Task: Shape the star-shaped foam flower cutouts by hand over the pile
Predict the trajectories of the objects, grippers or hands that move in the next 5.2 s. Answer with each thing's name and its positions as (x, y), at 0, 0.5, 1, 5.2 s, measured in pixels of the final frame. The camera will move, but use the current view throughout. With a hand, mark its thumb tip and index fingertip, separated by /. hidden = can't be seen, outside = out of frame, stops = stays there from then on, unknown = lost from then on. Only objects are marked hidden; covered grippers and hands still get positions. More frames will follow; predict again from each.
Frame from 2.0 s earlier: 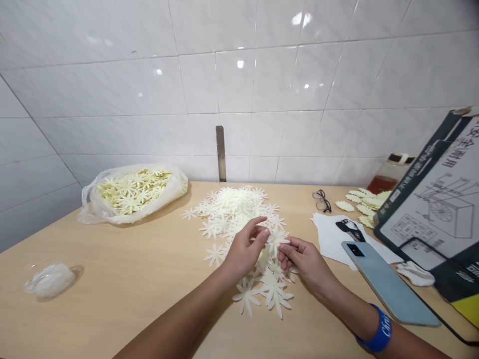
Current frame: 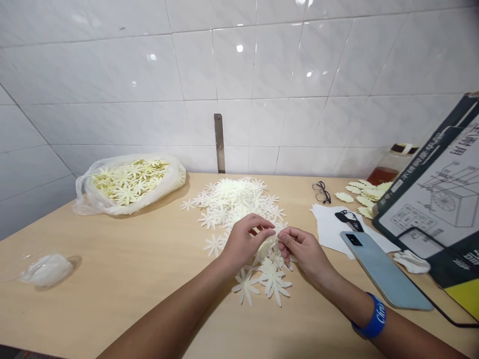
left hand: (273, 232)/(275, 231) (262, 216)/(262, 221) (255, 213)/(251, 223) (140, 192)/(138, 188)

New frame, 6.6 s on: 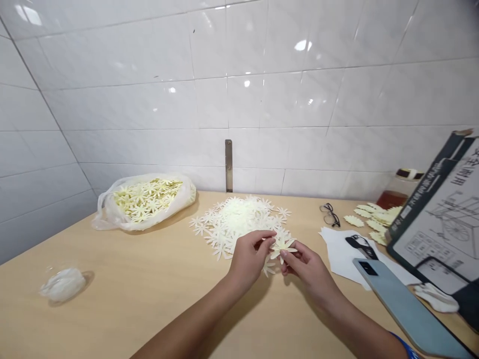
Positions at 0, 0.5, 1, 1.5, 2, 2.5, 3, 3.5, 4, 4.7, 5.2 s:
cream star-shaped flower cutout stack: (282, 247) (282, 257) (281, 254) (282, 258) (284, 254) (282, 257) (281, 258) (280, 264) (279, 260) stops
left hand: (272, 240)/(277, 237) (280, 260)/(288, 271) (268, 252)/(274, 251) (279, 261)/(291, 262) (269, 251)/(272, 253) (273, 259)/(280, 259) (271, 257)/(275, 251) (274, 261)/(277, 276) (272, 258)/(273, 262) (273, 263)/(273, 278) (272, 256)/(273, 258)
right hand: (279, 247)/(279, 254) (282, 260)/(278, 268) (281, 256)/(287, 268) (281, 261)/(278, 265) (283, 255)/(288, 265) (281, 260)/(282, 270) (279, 260)/(282, 273) (282, 263)/(279, 271) (278, 261)/(287, 277) (278, 265)/(278, 275) (279, 260)/(286, 276)

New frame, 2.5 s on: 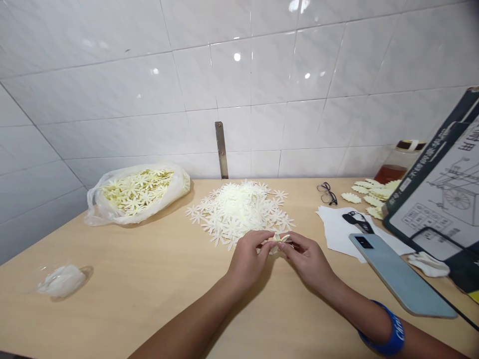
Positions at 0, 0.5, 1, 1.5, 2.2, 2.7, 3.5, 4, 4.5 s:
left hand: (271, 243)/(278, 242) (269, 241)/(272, 235) (271, 245)/(275, 259) (270, 242)/(271, 246) (270, 246)/(271, 261) (270, 240)/(270, 242) (261, 234)/(263, 233) (273, 244)/(282, 241) (276, 246)/(276, 246)
right hand: (278, 243)/(280, 253) (277, 244)/(280, 255) (279, 246)/(277, 254) (276, 245)/(285, 259) (276, 248)/(276, 257) (277, 243)/(284, 258) (278, 238)/(282, 247) (278, 243)/(274, 252) (277, 250)/(275, 262)

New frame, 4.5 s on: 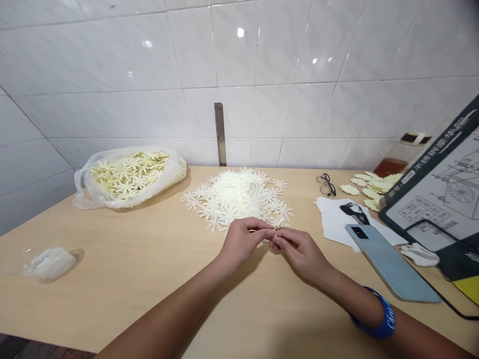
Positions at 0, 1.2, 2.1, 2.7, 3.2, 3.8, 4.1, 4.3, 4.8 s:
cream star-shaped flower cutout stack: (276, 228) (274, 231) (275, 226) (276, 221) (276, 223) (275, 223) (273, 226) (277, 221) (278, 218)
left hand: (274, 234)/(275, 234) (270, 233)/(274, 237) (257, 213)/(246, 218) (253, 218)/(253, 211) (273, 233)/(276, 236) (272, 234)/(272, 239) (259, 221)/(260, 226) (245, 210)/(245, 215) (243, 209)/(240, 222)
right hand: (275, 238)/(272, 249) (276, 236)/(275, 248) (279, 231)/(279, 245) (279, 229)/(276, 241) (277, 230)/(277, 246) (277, 228)/(279, 248) (275, 230)/(275, 244) (279, 227)/(278, 240) (279, 225)/(278, 239)

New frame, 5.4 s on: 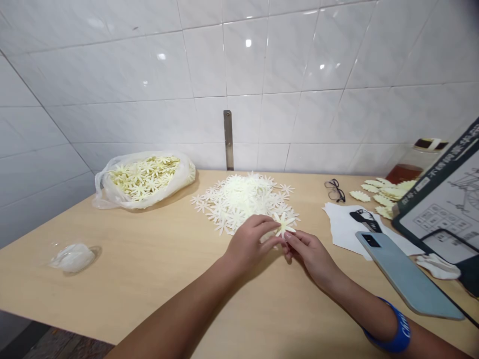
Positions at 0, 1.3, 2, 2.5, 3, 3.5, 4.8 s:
cream star-shaped flower cutout stack: (284, 223) (281, 228) (282, 234) (280, 231) (280, 231) (284, 224) (283, 231)
left hand: (279, 235)/(279, 228) (269, 223)/(272, 220) (278, 233)/(282, 238) (279, 232)/(276, 236) (274, 226)/(268, 232) (262, 219)/(255, 212) (282, 237)/(283, 236)

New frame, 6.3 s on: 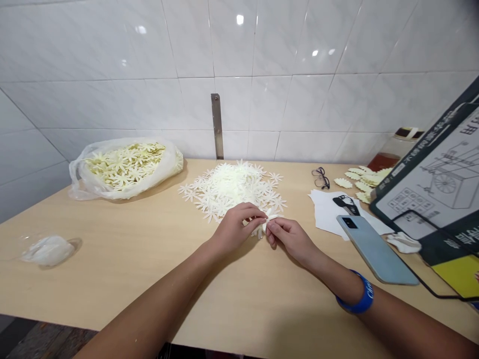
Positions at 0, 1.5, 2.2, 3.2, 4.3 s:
cream star-shaped flower cutout stack: (266, 221) (266, 217) (263, 219) (266, 220) (279, 206)
left hand: (265, 220)/(268, 222) (257, 212)/(263, 209) (255, 208)/(254, 215) (249, 204)/(249, 208) (258, 213)/(251, 215)
right hand: (268, 222)/(269, 236) (268, 220)/(271, 236) (267, 224)/(269, 238) (268, 222)/(272, 239) (281, 208)/(279, 225)

